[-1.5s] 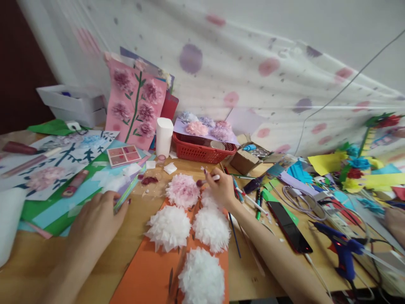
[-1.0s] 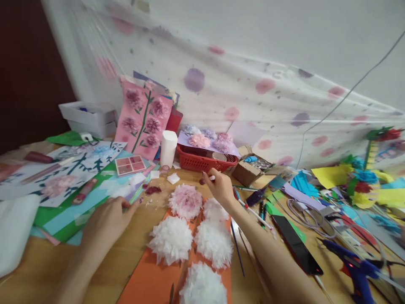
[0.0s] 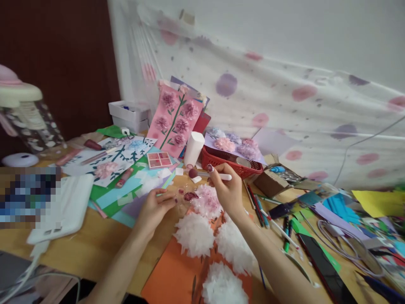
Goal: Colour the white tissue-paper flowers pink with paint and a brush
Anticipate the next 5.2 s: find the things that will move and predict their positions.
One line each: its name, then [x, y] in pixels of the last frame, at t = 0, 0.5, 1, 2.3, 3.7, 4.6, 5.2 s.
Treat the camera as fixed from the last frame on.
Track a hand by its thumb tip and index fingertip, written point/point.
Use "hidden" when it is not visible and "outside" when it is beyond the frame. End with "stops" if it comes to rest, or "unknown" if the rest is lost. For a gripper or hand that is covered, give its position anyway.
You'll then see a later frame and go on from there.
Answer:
white-handled makeup brush: [208, 175] [203, 194] [211, 194] [204, 184] [239, 204] [235, 179] [227, 221]
clear plastic palette with dark pink pigment: [188, 199] [186, 198] [185, 194] [178, 166] [186, 185] [203, 183] [184, 175]
left hand: [178, 199]/[165, 192] [182, 194]/[170, 188] [180, 193]/[170, 182] [171, 162]/[166, 159] [186, 174]/[184, 169] [203, 177]/[203, 171] [180, 168]/[178, 162]
right hand: [210, 168]/[212, 178] [203, 188]/[209, 201] [208, 194]/[212, 198] [196, 184]/[206, 190] [235, 186]/[242, 202] [234, 170]/[237, 185] [230, 209]/[230, 218]

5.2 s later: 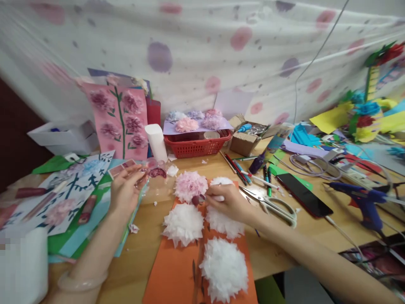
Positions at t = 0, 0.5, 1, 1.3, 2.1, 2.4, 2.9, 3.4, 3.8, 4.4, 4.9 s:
white-handled makeup brush: [209, 198] [211, 196] [216, 178] [216, 190] [208, 163] [203, 168] [171, 168] [180, 160] [178, 165] [176, 167] [205, 172]
clear plastic palette with dark pink pigment: [156, 175] [157, 179] [158, 178] [159, 180] [159, 181] [163, 184] [158, 176] [158, 168] [161, 162] [159, 180] [149, 177]
left hand: [144, 170]/[139, 166] [148, 178]/[145, 170] [148, 179]/[146, 168] [147, 176]/[145, 167] [151, 180]/[149, 170] [155, 179]/[151, 170] [152, 174]/[149, 166] [156, 176]/[154, 169] [158, 184]/[166, 177] [152, 183]/[144, 175] [141, 173]/[134, 164]
right hand: [208, 187]/[211, 194] [209, 189]/[213, 196] [210, 183]/[215, 192] [211, 179]/[216, 186] [203, 159]/[208, 168] [199, 159]/[206, 167] [165, 165]/[168, 171] [175, 154]/[178, 161] [176, 157]/[178, 176] [174, 170]/[173, 171] [198, 175]/[204, 176]

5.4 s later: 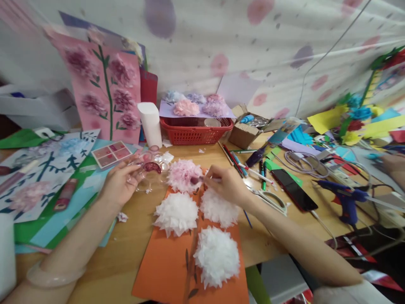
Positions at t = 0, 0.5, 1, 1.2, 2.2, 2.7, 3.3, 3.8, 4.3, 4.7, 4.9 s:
white-handled makeup brush: [205, 180] [201, 184] [181, 157] [174, 155] [191, 162] [192, 158] [176, 167] [171, 177] stops
clear plastic palette with dark pink pigment: [151, 169] [149, 169] [158, 164] [154, 159] [165, 166] [163, 174] [134, 163] [134, 165] [138, 169] stops
left hand: [141, 166]/[137, 157] [139, 168]/[135, 157] [152, 161]/[146, 149] [146, 168]/[149, 149] [160, 181]/[165, 157] [156, 168]/[153, 151] [127, 162]/[124, 155] [128, 163]/[120, 159] [134, 168]/[127, 160] stops
right hand: [205, 178]/[210, 183] [205, 181]/[209, 184] [177, 155]/[184, 162] [175, 146]/[180, 166] [187, 162]/[186, 170] [191, 161]/[191, 159] [169, 169]/[177, 172] [162, 179]/[172, 178] [164, 178]/[171, 179] [164, 180]/[172, 181] [166, 182]/[173, 184]

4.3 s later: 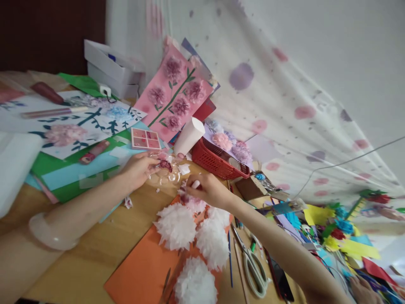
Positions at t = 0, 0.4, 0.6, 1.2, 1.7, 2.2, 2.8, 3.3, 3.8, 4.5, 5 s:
white-handled makeup brush: [191, 190] [191, 190] [191, 189] [241, 198] [256, 220] [244, 215] [218, 207] [220, 203] [213, 204] [230, 191] [247, 213]
clear plastic palette with dark pink pigment: [164, 166] [163, 168] [163, 166] [176, 162] [223, 193] [233, 199] [176, 163] [175, 162] [179, 165] [190, 169] [198, 192]
left hand: [161, 163]/[161, 154] [162, 163]/[161, 153] [162, 163]/[162, 154] [171, 161]/[172, 147] [221, 199]/[225, 173] [215, 212]/[245, 197] [173, 162]/[176, 151] [169, 163]/[175, 150] [172, 163]/[178, 153] [183, 159]/[188, 154] [195, 168]/[198, 163]
right hand: [184, 188]/[189, 192] [185, 191]/[189, 195] [186, 193]/[189, 199] [242, 199]/[234, 196] [251, 223]/[260, 227] [255, 214]/[241, 227] [214, 207]/[220, 215] [217, 204]/[220, 212] [216, 201]/[219, 208] [228, 191]/[230, 199] [244, 209]/[245, 220]

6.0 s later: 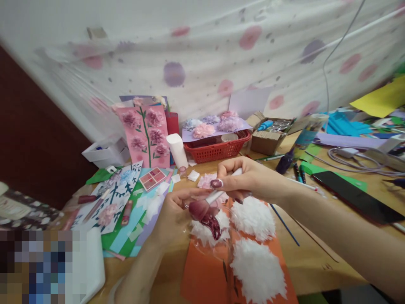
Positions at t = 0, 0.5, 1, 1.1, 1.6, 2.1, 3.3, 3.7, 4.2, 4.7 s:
white-handled makeup brush: [215, 193] [224, 186] [235, 180] [227, 194] [233, 189] [231, 197] [290, 179] [269, 189] [280, 175] [251, 200]
clear plastic palette with dark pink pigment: [209, 225] [212, 227] [169, 192] [166, 191] [171, 191] [218, 188] [252, 184] [239, 186] [205, 187] [211, 195]
orange card with tissue-paper flowers: [228, 243] [228, 243] [228, 243] [228, 243] [228, 243] [228, 243] [224, 242] [222, 237] stops
left hand: [206, 209]/[210, 194] [202, 213]/[207, 211] [160, 174]/[174, 178] [154, 182]/[167, 178] [154, 182]/[168, 179] [206, 173]/[212, 178] [205, 196]/[194, 182] [199, 183]/[193, 203] [214, 200]/[207, 193] [218, 212]/[212, 197]
right hand: [210, 188]/[226, 189] [220, 177]/[236, 185] [226, 180]/[242, 181] [223, 191]/[235, 192] [232, 188]/[238, 191] [230, 189]/[235, 206] [265, 180]/[265, 194] [253, 180]/[254, 197] [276, 173]/[268, 187] [251, 189]/[236, 209]

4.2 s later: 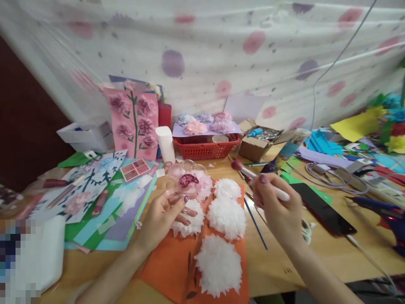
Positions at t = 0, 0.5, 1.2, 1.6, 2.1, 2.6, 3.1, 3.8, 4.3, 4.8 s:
white-handled makeup brush: [259, 180] [228, 201] [229, 180] [216, 187] [221, 183] [202, 186] [177, 182] [179, 186] [168, 165] [179, 184]
clear plastic palette with dark pink pigment: [187, 183] [192, 192] [164, 170] [165, 172] [167, 173] [162, 172] [155, 174] [153, 174] [157, 169] [150, 172]
left hand: [193, 197]/[188, 190] [196, 210]/[192, 194] [169, 178]/[167, 175] [169, 181]/[166, 179] [170, 183]/[168, 181] [165, 181]/[164, 179] [158, 179]/[159, 179] [156, 178]/[155, 178] [163, 180]/[165, 175] [154, 178]/[153, 176]
right hand: [256, 177]/[247, 190] [229, 191]/[213, 209] [227, 166]/[234, 183] [215, 179]/[223, 191] [219, 175]/[226, 187] [195, 186]/[203, 192] [173, 186]/[180, 189] [169, 191]/[188, 189] [162, 154]/[176, 167] [171, 186]/[188, 189]

